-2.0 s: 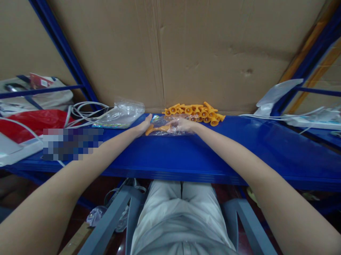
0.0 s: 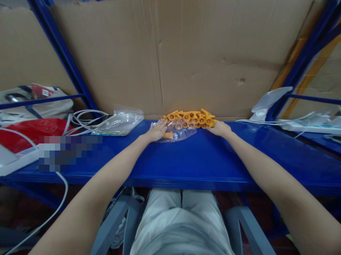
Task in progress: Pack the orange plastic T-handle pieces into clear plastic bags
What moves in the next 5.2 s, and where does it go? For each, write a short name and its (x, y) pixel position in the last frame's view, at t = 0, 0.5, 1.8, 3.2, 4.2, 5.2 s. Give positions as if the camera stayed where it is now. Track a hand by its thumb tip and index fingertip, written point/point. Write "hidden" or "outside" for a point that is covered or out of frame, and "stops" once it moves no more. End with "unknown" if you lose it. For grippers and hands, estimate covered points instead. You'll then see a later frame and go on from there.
clear plastic bag: (174, 132) (174, 132) (177, 137) (181, 140) stops
orange T-handle piece: (211, 119) (216, 115) (193, 131) (187, 135) (186, 135) (183, 133)
left hand: (166, 126)/(167, 120) (167, 127)/(167, 120) (172, 131)/(171, 123) (178, 133)/(176, 123) (180, 134)/(178, 124) (180, 133)/(180, 128)
right hand: (206, 127)/(212, 125) (219, 121)/(222, 119) (197, 131)/(197, 129) (192, 138)/(194, 139) (188, 137)/(181, 136) (186, 136)/(182, 130)

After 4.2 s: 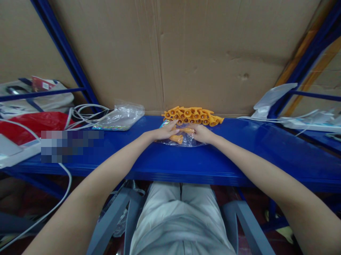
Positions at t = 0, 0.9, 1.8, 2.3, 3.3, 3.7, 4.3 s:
orange T-handle piece: (186, 130) (183, 129) (177, 127) stops
orange T-handle piece: hidden (216, 120) (213, 119) (212, 119) (215, 116) (214, 115) (209, 122)

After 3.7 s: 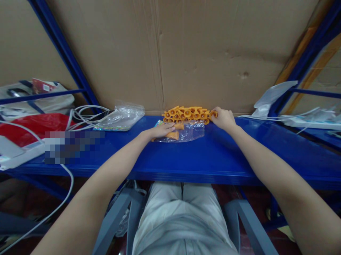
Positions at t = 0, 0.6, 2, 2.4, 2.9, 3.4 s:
orange T-handle piece: (215, 114) (209, 121) (213, 123) (199, 131) (195, 123) (192, 123)
right hand: (213, 115)/(212, 112) (207, 125)/(208, 122) (218, 126)/(214, 127) (204, 132)/(202, 134) (201, 124)/(198, 125) (198, 126)/(197, 127)

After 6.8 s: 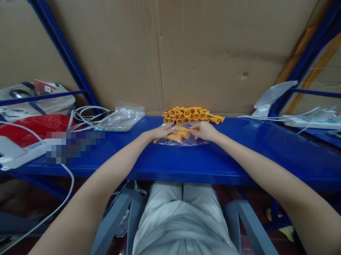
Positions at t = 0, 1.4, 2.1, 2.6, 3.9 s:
left hand: (176, 127)/(174, 123) (176, 124)/(179, 124) (180, 123)/(181, 125) (179, 124)/(182, 122) (179, 127)/(178, 131)
right hand: (191, 130)/(189, 131) (190, 129)/(194, 124) (193, 125)/(196, 122) (183, 129)/(185, 131) (181, 134)/(183, 137)

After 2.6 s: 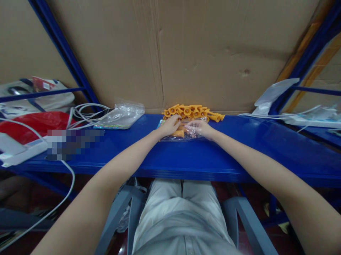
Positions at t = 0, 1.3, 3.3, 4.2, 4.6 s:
orange T-handle piece: (217, 117) (217, 117) (216, 117) (221, 109) (226, 106)
left hand: (179, 122)/(182, 120) (179, 125)/(178, 129) stops
right hand: (182, 127)/(185, 129) (181, 132)/(183, 135) (215, 121)/(216, 117) (219, 109)/(219, 103) (222, 107)/(225, 99)

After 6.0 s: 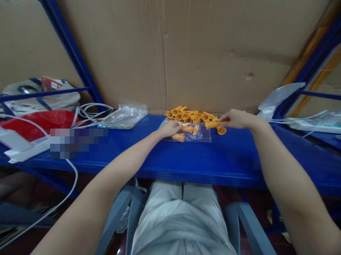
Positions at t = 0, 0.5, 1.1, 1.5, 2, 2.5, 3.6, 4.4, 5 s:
orange T-handle piece: (185, 127) (180, 126) stops
orange T-handle piece: (191, 130) (188, 129) (185, 129) (185, 128) (182, 131) (182, 132) (182, 131) (181, 129) (183, 129)
orange T-handle piece: (215, 124) (203, 129) (198, 129) (194, 130) (193, 134) (194, 135) (195, 134) (193, 132) (192, 131)
right hand: (219, 125)/(216, 123) (202, 133)/(200, 132) unknown

